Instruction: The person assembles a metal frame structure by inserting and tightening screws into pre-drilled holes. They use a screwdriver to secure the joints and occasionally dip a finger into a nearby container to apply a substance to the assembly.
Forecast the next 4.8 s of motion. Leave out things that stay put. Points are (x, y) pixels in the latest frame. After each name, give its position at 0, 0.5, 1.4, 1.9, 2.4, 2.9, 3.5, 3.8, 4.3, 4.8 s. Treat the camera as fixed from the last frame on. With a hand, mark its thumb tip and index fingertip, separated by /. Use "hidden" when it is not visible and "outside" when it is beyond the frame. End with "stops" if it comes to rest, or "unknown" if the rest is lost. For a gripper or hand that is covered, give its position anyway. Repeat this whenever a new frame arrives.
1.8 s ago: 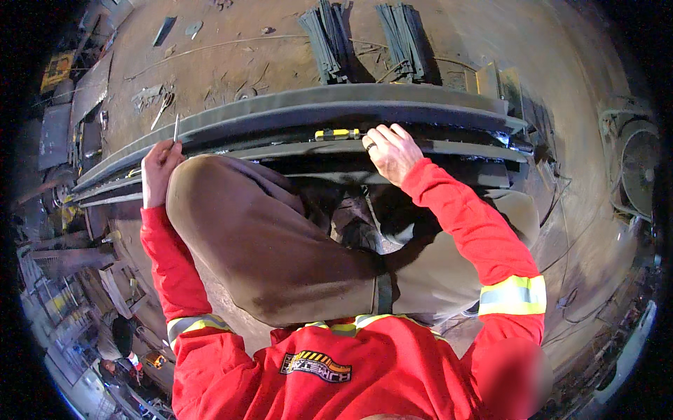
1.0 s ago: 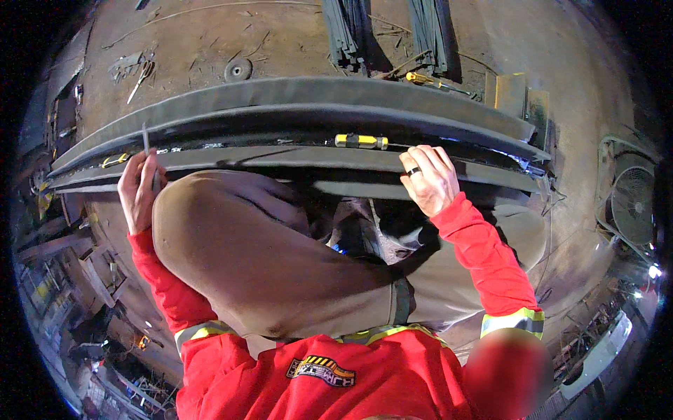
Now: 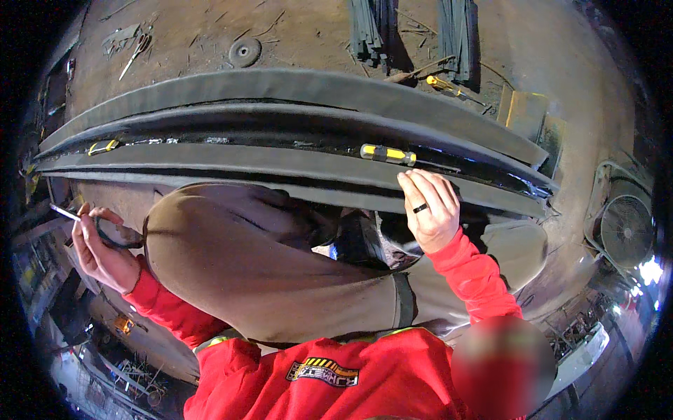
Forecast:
teal and white handled screwdriver: (95, 226) (90, 204) (211, 151) (190, 149) (181, 149) (176, 143) (169, 147) (168, 143) (161, 145) (156, 146)
left hand: (83, 218)/(87, 203) (79, 196)/(83, 170) (230, 154)/(230, 134) (202, 149)/(207, 122) (186, 150)/(196, 122) (178, 146)/(188, 121) (174, 147)/(182, 120) (171, 143)/(181, 119) (164, 141)/(173, 118) (162, 143)/(170, 120)
right hand: (408, 192)/(405, 176) (410, 192)/(412, 176) (420, 190)/(422, 178) (431, 193)/(436, 186) (431, 193)/(434, 182) (420, 189)/(421, 179) (407, 188)/(410, 179) (402, 188)/(403, 175) (429, 194)/(433, 186) (441, 196)/(446, 186)

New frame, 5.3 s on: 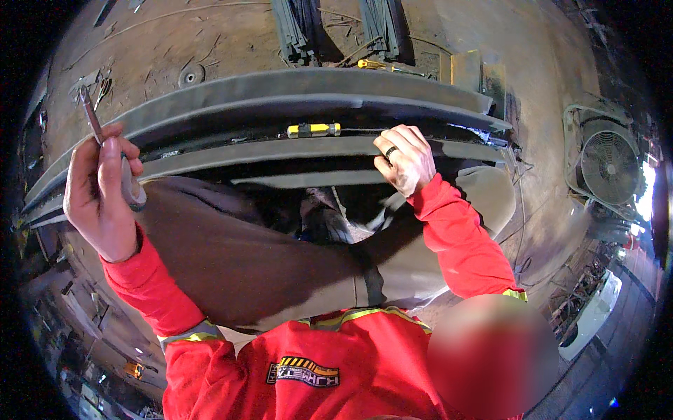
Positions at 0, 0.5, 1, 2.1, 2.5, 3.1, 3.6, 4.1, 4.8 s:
teal and white handled screwdriver: (107, 147) (108, 146) (106, 149) (108, 149) (112, 143) (108, 145) (128, 128) (162, 109) (205, 67)
left hand: (109, 143)/(115, 126) (108, 145)/(115, 127) (107, 146)/(115, 129) (108, 145)/(117, 125) (110, 140)/(118, 123) (108, 142)/(116, 126) (136, 128)/(139, 112) (176, 108)/(178, 103) (228, 49)/(225, 54)
right hand: (379, 158)/(381, 146) (376, 159)/(378, 147) (370, 159)/(370, 145) (351, 159)/(353, 147) (343, 160)/(340, 148) (390, 158)/(387, 142) (378, 158)/(377, 148) (366, 150)/(367, 143) (332, 141)/(331, 134)

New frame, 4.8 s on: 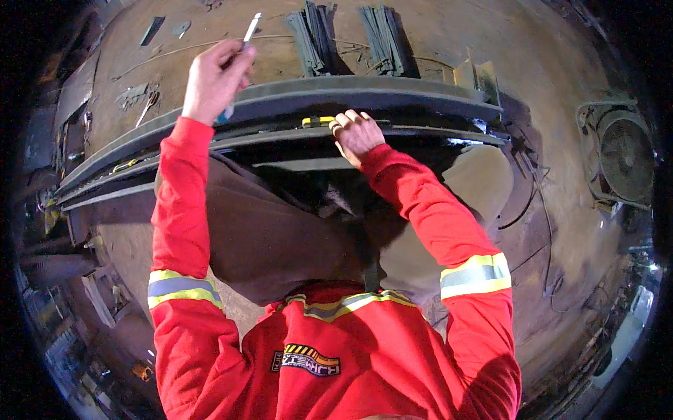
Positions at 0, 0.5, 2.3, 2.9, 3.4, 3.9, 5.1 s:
teal and white handled screwdriver: (238, 63) (253, 74) (251, 78) (279, 91) (287, 105) (291, 104) (327, 102)
left hand: (252, 51)/(251, 57) (264, 73)/(257, 74) (261, 76)/(254, 74) (281, 99)/(282, 84) (280, 114)/(290, 99) (280, 112)/(288, 100) (323, 106)/(322, 95)
right hand: (339, 135)/(338, 130) (334, 142)/(335, 132) (351, 141)/(347, 130) (347, 145)/(348, 132) stops

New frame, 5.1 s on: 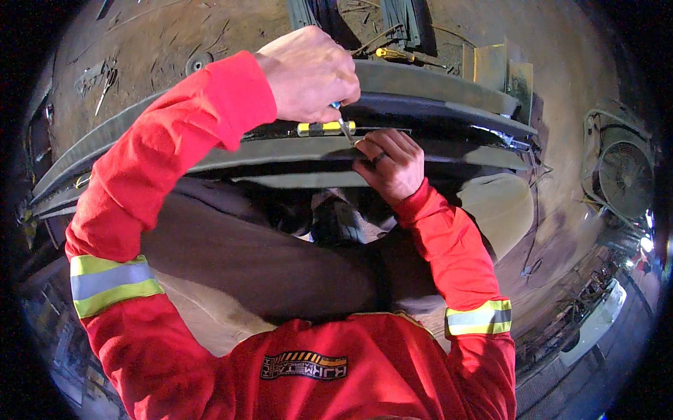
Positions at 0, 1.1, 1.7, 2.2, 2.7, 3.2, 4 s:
teal and white handled screwdriver: (336, 108) (357, 115) (350, 114) (348, 110) stops
left hand: (332, 113)/(331, 96) (355, 108)/(370, 95) (347, 114)/(362, 94) (344, 115)/(361, 89) (341, 118)/(352, 94) (341, 124)/(350, 103) (332, 103)/(362, 82)
right hand: (360, 162)/(362, 146) (359, 160)/(362, 150) (358, 155)/(360, 146) (354, 150)/(358, 144) (353, 149)/(348, 135) (352, 146)/(353, 139) (358, 143)/(355, 135)

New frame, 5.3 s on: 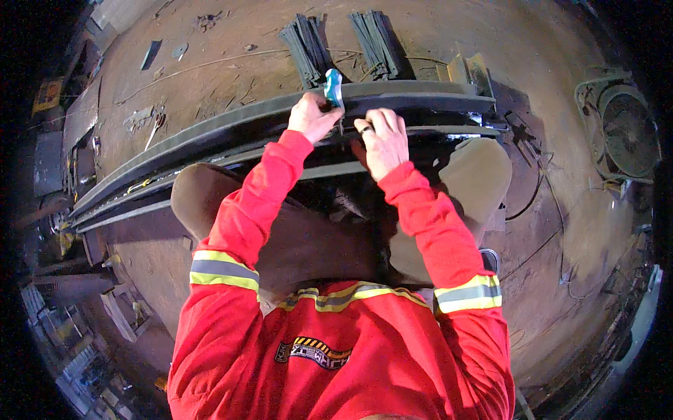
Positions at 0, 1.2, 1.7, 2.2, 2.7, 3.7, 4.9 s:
teal and white handled screwdriver: (335, 98) (330, 102) (328, 102) (321, 89) (328, 82) (269, 78) (277, 120)
left hand: (339, 109)/(319, 101) (339, 124)/(329, 122) (336, 123)/(329, 118) (330, 105)/(325, 103) (339, 76)/(332, 100) (243, 60)/(278, 72) (258, 113)/(259, 112)
right hand: (357, 140)/(361, 129) (337, 148)/(337, 146) (337, 142)/(335, 145) (336, 143)/(334, 143) (334, 143)/(332, 149) (333, 152)/(333, 150) (317, 133)/(320, 134)

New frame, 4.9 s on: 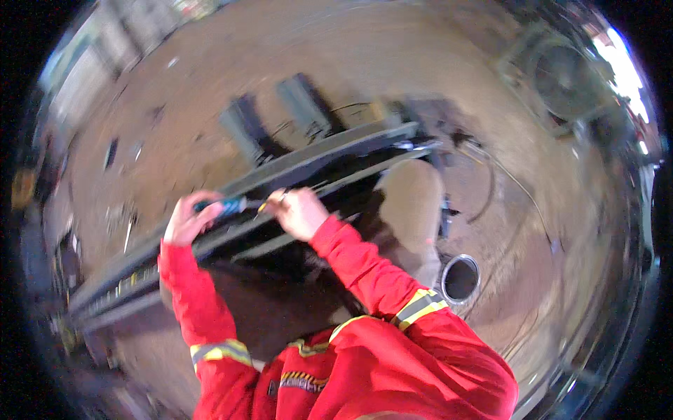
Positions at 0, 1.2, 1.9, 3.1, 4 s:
teal and white handled screwdriver: (231, 207) hidden hidden (212, 227) (212, 227)
thin flat dark strip: hidden hidden hidden (264, 139) (272, 176)
left hand: (214, 204)/(215, 203) (248, 149)/(235, 145) (245, 152)/(238, 155) (230, 178)/(225, 182) (245, 204)/(241, 199)
right hand: (267, 209)/(270, 209) (334, 165)/(340, 161) (331, 162)/(335, 158) (477, 274)/(474, 272) (436, 287)/(442, 285)

